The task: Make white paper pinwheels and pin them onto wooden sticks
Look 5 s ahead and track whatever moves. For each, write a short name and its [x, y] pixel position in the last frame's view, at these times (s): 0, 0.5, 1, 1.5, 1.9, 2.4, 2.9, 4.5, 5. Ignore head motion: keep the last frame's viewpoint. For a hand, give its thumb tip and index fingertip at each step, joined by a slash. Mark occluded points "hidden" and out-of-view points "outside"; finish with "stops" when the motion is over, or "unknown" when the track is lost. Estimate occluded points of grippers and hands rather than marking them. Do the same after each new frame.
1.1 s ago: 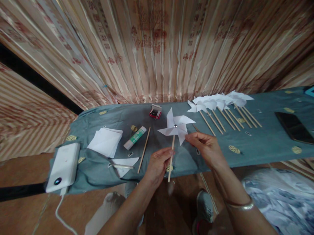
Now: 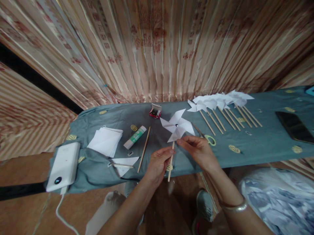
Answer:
white paper pinwheel on wooden stick: [177, 127] [178, 127] [185, 132] [181, 130] [179, 128] [178, 127] [178, 126] [192, 105] [190, 105]
left hand: [176, 150]/[175, 149] [176, 151]/[174, 149] [182, 155]/[179, 155] [179, 153]/[177, 152] [178, 152]/[176, 150] [178, 151]/[176, 150] [178, 151]/[177, 149] [169, 159]/[170, 150] [169, 160]/[171, 152]
right hand: [177, 141]/[179, 147] [201, 130]/[201, 134] [198, 130]/[197, 133] [193, 133]/[193, 135] [190, 135]/[190, 139] [185, 138]/[188, 144] [176, 145]/[178, 147] [199, 113]/[202, 111] unknown

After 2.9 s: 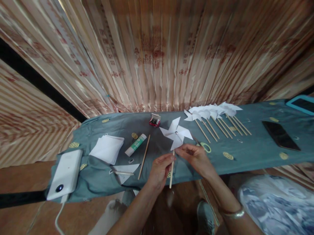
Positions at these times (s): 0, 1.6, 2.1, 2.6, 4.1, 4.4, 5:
white paper pinwheel on wooden stick: [176, 134] [189, 115] [187, 115] stops
left hand: [177, 156]/[176, 156] [169, 163]/[170, 156] [169, 165]/[170, 158] [168, 165]/[169, 158] [124, 196]/[125, 196] [117, 150]/[114, 145] [115, 153]/[113, 148]
right hand: [175, 151]/[177, 153] [196, 122]/[198, 120] unknown

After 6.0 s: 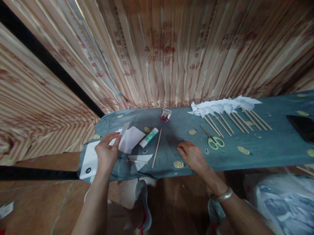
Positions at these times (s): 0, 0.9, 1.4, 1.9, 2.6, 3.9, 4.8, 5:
white square paper sheet: [119, 134] [191, 143] [190, 150] [191, 147] [191, 152] stops
left hand: [120, 136]/[121, 136] [186, 146]/[185, 146] [184, 158]/[188, 154] [185, 152]/[187, 147] [184, 153]/[185, 148] [182, 153]/[181, 147] [187, 167]/[190, 160] [183, 166]/[185, 159]
right hand: [179, 148]/[177, 149] [199, 159]/[193, 151] [197, 158]/[192, 157] [197, 148]/[195, 146] [196, 150]/[195, 152] [195, 150]/[196, 149] [193, 157]/[197, 147] [201, 160]/[203, 148]

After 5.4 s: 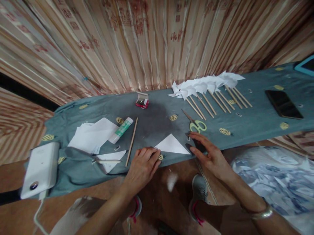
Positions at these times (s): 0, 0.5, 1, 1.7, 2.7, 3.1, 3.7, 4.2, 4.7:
white square paper sheet: [171, 145] [169, 143] [168, 143] [164, 132] [160, 145] [161, 144] stops
left hand: [159, 160]/[162, 152] [160, 158]/[161, 149] [160, 159]/[161, 149] [161, 146]/[167, 133] [158, 158]/[160, 157] [156, 150]/[158, 150] [159, 154]/[164, 145] [167, 164]/[167, 147] [167, 164]/[166, 147]
right hand: [192, 148]/[189, 137] [176, 141]/[174, 137] [174, 140]/[175, 140] [166, 145]/[161, 144] [171, 153]/[166, 152] [171, 146]/[170, 148] [170, 143]/[171, 145] stops

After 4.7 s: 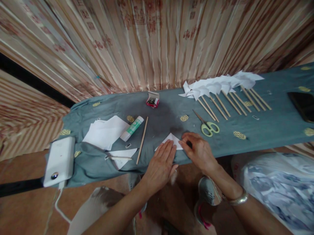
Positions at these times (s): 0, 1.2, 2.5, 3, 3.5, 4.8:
white square paper sheet: [171, 142] [172, 142] [176, 135] [177, 139] [177, 146] [149, 119]
green-handled scissors: [207, 125] [207, 125] [207, 125] [207, 125] [207, 125] [186, 144]
left hand: [177, 165]/[177, 147] [177, 166]/[177, 148] [160, 169]/[159, 153] [166, 140]/[161, 132] [173, 147]/[166, 154] [144, 123]/[144, 125]
right hand: [181, 141]/[182, 144] [180, 147]/[181, 142] [187, 143]/[186, 143] [194, 147]/[189, 147] [192, 151]/[188, 152] [185, 146]/[177, 140]

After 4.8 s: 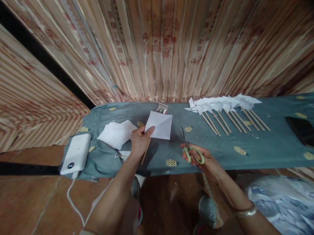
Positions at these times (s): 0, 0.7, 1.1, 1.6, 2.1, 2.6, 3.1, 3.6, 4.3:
white square paper sheet: [159, 125] [161, 127] [162, 128] [162, 128] [163, 129] [164, 129] [166, 131] stops
green-handled scissors: [190, 150] [180, 155] stops
left hand: [155, 128]/[154, 130] [157, 129]/[156, 130] [159, 129]/[158, 132] [159, 130]/[158, 132] [160, 130]/[159, 132] [161, 131]/[160, 133] [163, 132]/[161, 134] stops
right hand: [189, 151]/[181, 147] [178, 162]/[172, 154] stops

